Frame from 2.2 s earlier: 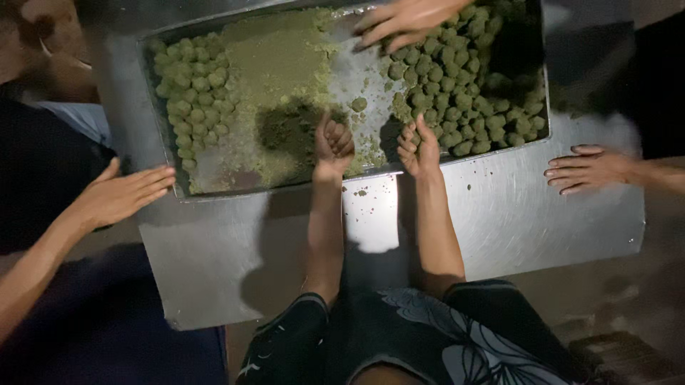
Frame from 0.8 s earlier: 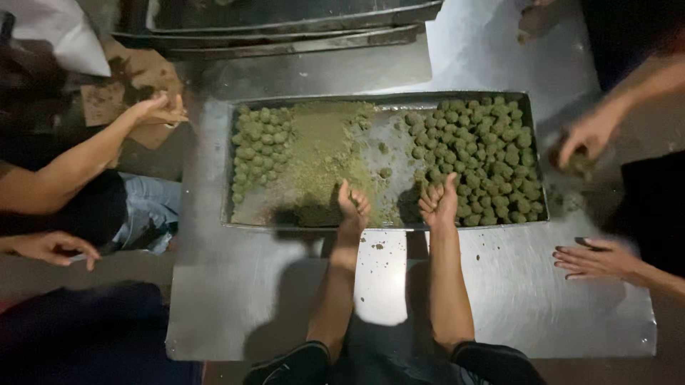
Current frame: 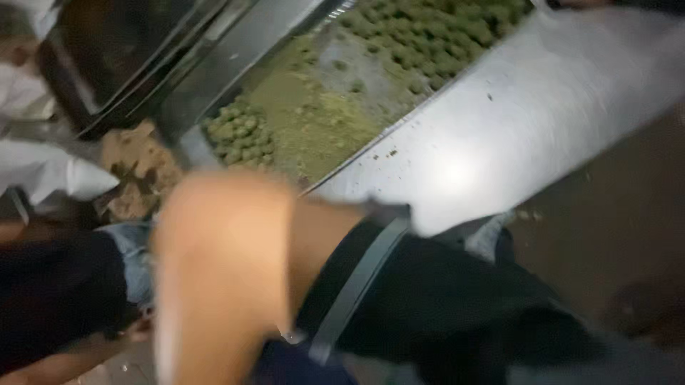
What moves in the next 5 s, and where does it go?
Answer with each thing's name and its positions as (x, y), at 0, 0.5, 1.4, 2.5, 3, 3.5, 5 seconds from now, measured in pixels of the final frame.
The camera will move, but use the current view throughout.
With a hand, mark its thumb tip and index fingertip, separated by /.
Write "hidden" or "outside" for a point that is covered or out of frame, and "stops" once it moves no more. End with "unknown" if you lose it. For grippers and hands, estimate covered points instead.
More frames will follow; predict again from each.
left hand: (287, 254)/(296, 269) (286, 265)/(298, 277) (292, 257)/(306, 268) (330, 172)/(341, 165) (333, 130)/(317, 125) (314, 123)/(302, 120) (280, 132)/(288, 142)
right hand: (334, 280)/(351, 275) (346, 213)/(359, 219) (337, 202)/(336, 214) (438, 108)/(414, 109) (343, 90)/(331, 83) (356, 99)/(352, 98) (303, 82)/(297, 76)

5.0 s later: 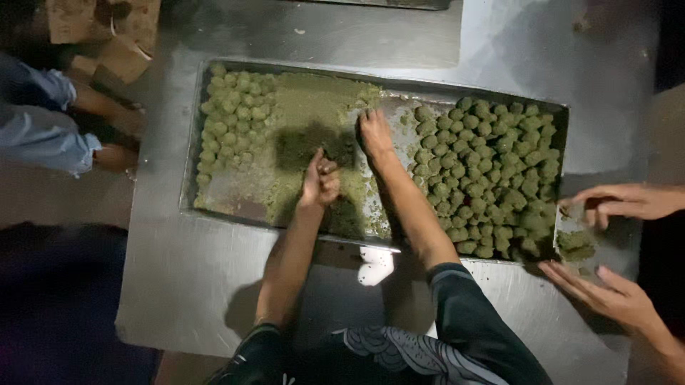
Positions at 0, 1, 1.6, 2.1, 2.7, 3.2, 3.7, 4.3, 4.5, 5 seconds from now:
green dough ball: (325, 168) (335, 208) (317, 220) (311, 204) (323, 212) (316, 222) (313, 221) (299, 225) (303, 227) hidden
green dough ball: hidden (390, 196) hidden hidden (385, 193) (393, 204) (401, 215) (406, 229) hidden hidden
left hand: (315, 152)/(318, 168) (327, 195)/(331, 199) (296, 199)/(310, 214) (292, 184)/(307, 190) (310, 196)/(321, 205) (306, 202)/(315, 204) (293, 200)/(306, 212) (280, 212)/(294, 217) (276, 211)/(293, 225) (275, 204)/(289, 226)
right hand: (364, 125)/(363, 117) (404, 190)/(396, 187) (397, 176)/(391, 195) (335, 152)/(330, 140) (400, 166)/(383, 167) (416, 182)/(407, 205) (417, 201)/(410, 200) (416, 218)/(413, 216) (443, 211)/(426, 231) (455, 216)/(435, 234)

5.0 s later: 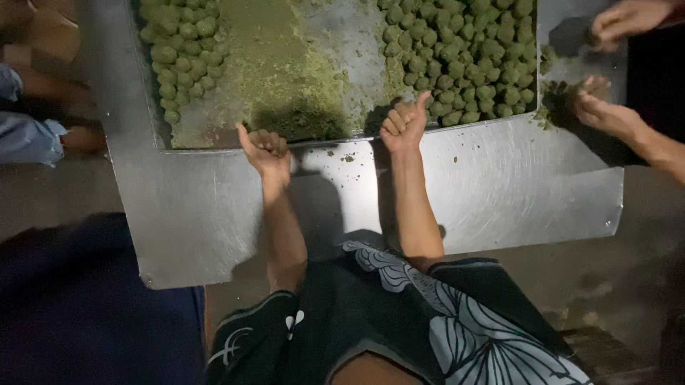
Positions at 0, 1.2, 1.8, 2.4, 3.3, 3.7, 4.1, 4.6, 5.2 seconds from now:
green dough ball: hidden (303, 140) (302, 148) (308, 153) (316, 162) (309, 131) hidden hidden hidden
green dough ball: hidden (383, 132) (386, 134) (388, 130) (393, 125) (391, 104) hidden hidden hidden
left hand: (233, 128)/(257, 148) (301, 128)/(298, 114) (287, 123)/(293, 144) (283, 121)/(290, 139) (301, 141)/(311, 157) (296, 151)/(303, 128) (305, 164)/(302, 122) (252, 203)/(241, 195) (241, 219)/(237, 212)
right hand: (432, 93)/(414, 118) (388, 112)/(387, 110) (401, 106)/(389, 120) (394, 102)/(391, 127) (411, 104)/(395, 110) (408, 91)/(406, 82) (389, 107)/(379, 127) (481, 10)/(463, 15) (336, 70)/(336, 72)

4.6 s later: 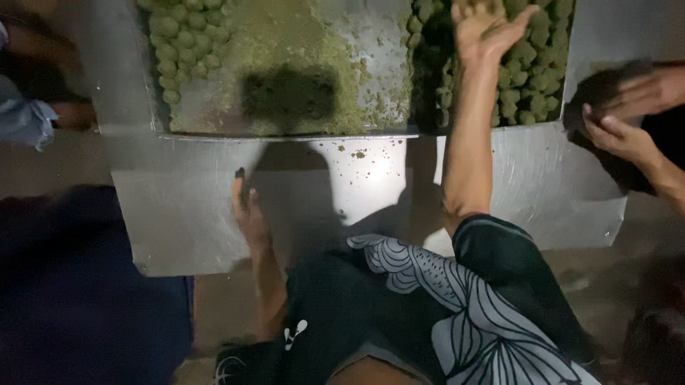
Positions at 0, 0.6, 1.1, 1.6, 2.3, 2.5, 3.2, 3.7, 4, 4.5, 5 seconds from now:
green dough ball: hidden hidden hidden (389, 37) (380, 44) (394, 38) (314, 113) (334, 108) (345, 105) (321, 117) (297, 129)
left hand: (254, 193)/(242, 182) (242, 209)/(237, 200) (224, 187)/(219, 179) (237, 156)/(237, 140) (311, 103)/(314, 93) (308, 106)/(312, 95) (293, 87)/(318, 98) (277, 103)/(335, 99) (296, 94)/(342, 96) (287, 115)/(318, 107) (281, 120)/(300, 118)
right hand: outside/(493, 2) (348, 51)/(348, 53) (363, 56)/(353, 36) (379, 29)/(379, 28) (389, 47)/(383, 38) (392, 51)/(389, 40) (307, 129)/(302, 118) (302, 132)/(304, 106) (361, 81)/(344, 93) (292, 171)/(302, 128) (365, 56)/(355, 37)

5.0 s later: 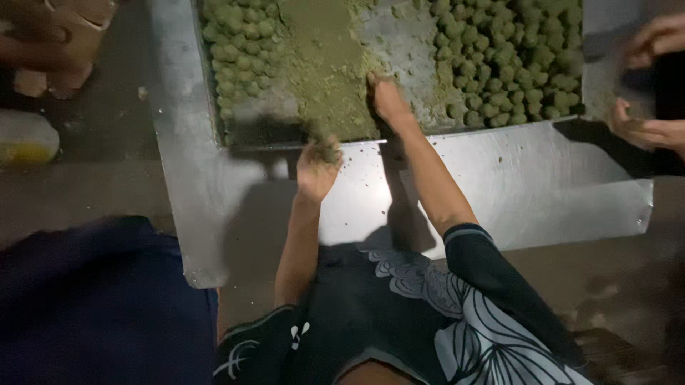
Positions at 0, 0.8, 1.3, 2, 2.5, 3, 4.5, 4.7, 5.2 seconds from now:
green dough ball: (324, 151) (295, 168) (289, 158) (302, 117) (295, 129) hidden (292, 121) (295, 116) (299, 118)
green dough ball: hidden hidden (401, 73) (385, 83) hidden hidden (401, 98) (416, 97) (397, 111)
left hand: (310, 143)/(327, 141) (280, 150)/(293, 169) (263, 143)/(283, 154) (279, 99)/(292, 93) (275, 105)/(297, 131) (268, 103)/(285, 125) (273, 98)/(287, 108) (277, 100)/(294, 103) (288, 103)/(298, 107)
right hand: (382, 90)/(374, 74) (383, 86)/(374, 67) (398, 65)/(397, 62) (411, 67)/(400, 79) (436, 54)/(414, 74) (446, 60)/(426, 90) (418, 87)/(409, 84) (427, 80)/(423, 75) (412, 93)/(403, 99)

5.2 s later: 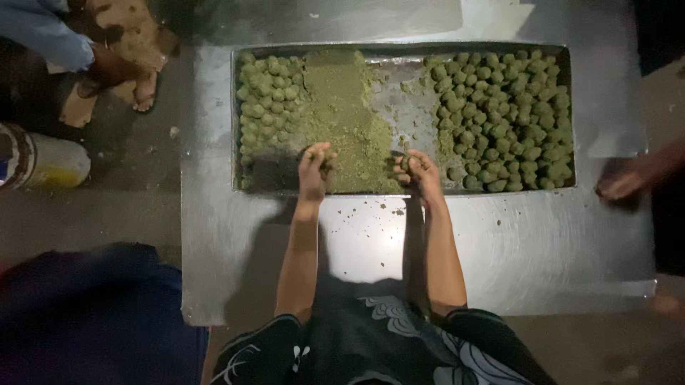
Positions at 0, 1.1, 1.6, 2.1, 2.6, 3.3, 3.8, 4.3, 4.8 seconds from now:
green dough ball: (324, 161) (324, 155) (326, 157) (327, 160) (330, 182) (334, 208) hidden hidden hidden
green dough ball: (407, 165) (421, 156) (431, 160) (427, 158) hidden hidden hidden hidden hidden
left hand: (317, 148)/(324, 153) (316, 146)/(325, 149) (308, 149)/(322, 146) (313, 142)/(328, 157) (308, 141)/(321, 156) (326, 188)/(325, 206) (382, 161)/(394, 160) (349, 193)/(349, 188) (286, 221)/(292, 217)
right hand: (420, 151)/(412, 156) (436, 150)/(428, 150) (453, 136)/(437, 154) (431, 135)/(422, 141) (465, 129)/(446, 148) (461, 165)/(450, 186) (461, 201)/(438, 191) (376, 171)/(378, 167) (372, 160)/(372, 162)

